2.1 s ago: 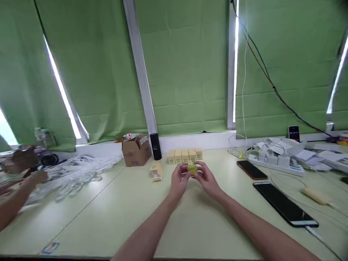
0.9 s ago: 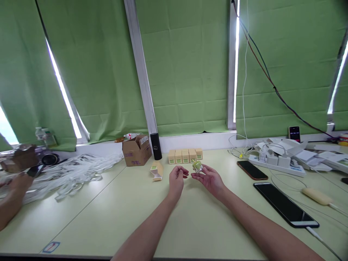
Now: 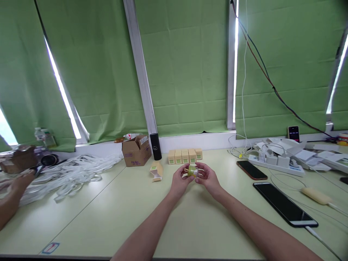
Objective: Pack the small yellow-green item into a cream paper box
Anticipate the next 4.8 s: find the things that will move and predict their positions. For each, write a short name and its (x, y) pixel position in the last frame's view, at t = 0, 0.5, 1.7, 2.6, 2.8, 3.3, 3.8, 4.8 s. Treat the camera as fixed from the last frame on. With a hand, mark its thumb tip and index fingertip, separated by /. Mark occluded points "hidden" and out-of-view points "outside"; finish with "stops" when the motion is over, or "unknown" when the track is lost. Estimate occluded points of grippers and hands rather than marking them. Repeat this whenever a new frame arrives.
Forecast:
small yellow-green item in clear casing: (192, 170) (191, 172) (189, 181) (189, 181) (189, 181) hidden hidden hidden
cream paper box: (156, 171) (156, 171) (156, 171) (157, 166) (163, 159) (195, 160) (194, 173) (194, 177)
left hand: (195, 177)/(190, 165) (188, 177)/(192, 167) (185, 179)/(183, 167) (159, 169)/(154, 167) (165, 164)/(158, 158) (192, 174)/(190, 159) (185, 173)/(189, 162) (185, 177)/(188, 167)
right hand: (195, 180)/(196, 165) (200, 175)/(200, 164) (204, 175)/(203, 167) (204, 173)/(203, 167) (201, 170)/(200, 164) (195, 167)/(197, 162) (202, 173)/(196, 164) (198, 180)/(195, 168)

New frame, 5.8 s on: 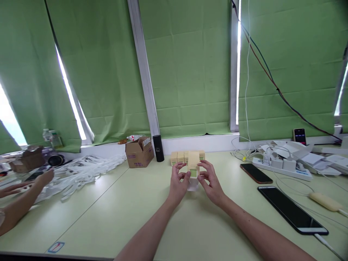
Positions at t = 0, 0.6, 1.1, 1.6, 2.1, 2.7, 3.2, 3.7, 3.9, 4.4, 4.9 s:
left hand: (189, 170)/(183, 165) (190, 176)/(191, 168) (191, 174)/(189, 166) (192, 175)/(190, 167) (193, 175)/(191, 168) (193, 175)/(191, 167) (196, 181)/(192, 164) (192, 175)/(189, 166) stops

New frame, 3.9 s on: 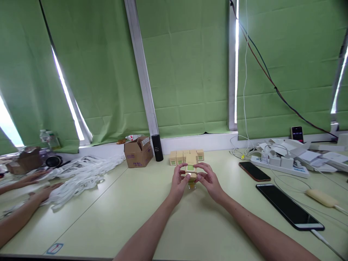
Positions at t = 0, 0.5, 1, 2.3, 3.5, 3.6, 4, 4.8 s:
small yellow-green item in clear casing: (192, 184) (192, 184) (192, 184) (192, 184) (198, 180) (198, 179) (201, 171) (200, 166)
cream paper box: (191, 172) (191, 172) (191, 172) (184, 163) (186, 180) (186, 180) (186, 180) (194, 186)
left hand: (190, 174)/(186, 166) (189, 173)/(187, 167) (191, 174)/(187, 167) (186, 170)/(180, 162) (181, 175)/(177, 167) (180, 174)/(181, 170) (184, 172)/(183, 167) (189, 178)/(191, 169)
right hand: (197, 174)/(194, 167) (195, 177)/(194, 168) (196, 175)/(194, 167) (193, 182)/(191, 163) (200, 183)/(197, 174) (200, 183)/(197, 175) (202, 174)/(201, 167) (200, 170)/(200, 162)

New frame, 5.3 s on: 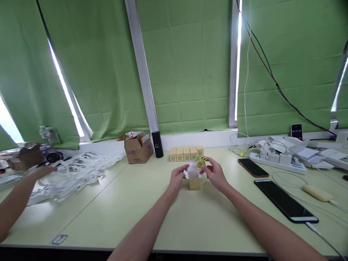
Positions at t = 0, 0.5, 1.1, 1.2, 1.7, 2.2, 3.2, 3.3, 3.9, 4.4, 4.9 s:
small yellow-green item in clear casing: (200, 162) (194, 171) (193, 175) (193, 176) (194, 177) (194, 178) (194, 178) (194, 178) hidden hidden hidden
left hand: (185, 176)/(190, 166) (184, 177)/(190, 167) (185, 177)/(190, 167) (185, 177)/(190, 167) (185, 177)/(190, 167) (186, 176)/(190, 167) (192, 175)/(189, 167) stops
right hand: (200, 164)/(200, 159) (198, 175)/(195, 169) (196, 170)/(194, 173) (195, 170)/(194, 174) (196, 173)/(192, 178) (200, 165)/(197, 167) (199, 170)/(199, 167) (199, 170)/(199, 167) (196, 170)/(199, 168) (195, 172)/(197, 169) (194, 172)/(197, 169)

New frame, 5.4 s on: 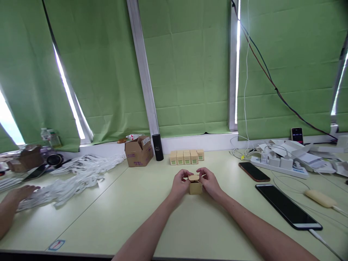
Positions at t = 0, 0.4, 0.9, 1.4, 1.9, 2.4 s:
left hand: (192, 179)/(190, 177) (191, 177)/(191, 176) (189, 180)/(191, 179) (188, 181)/(191, 182) (187, 182)/(189, 183) (187, 183)/(190, 184)
right hand: (197, 176)/(197, 173) (198, 177)/(197, 177) (199, 178)/(197, 180) (199, 180)/(198, 183) (201, 181)/(199, 184) (201, 183)/(200, 185)

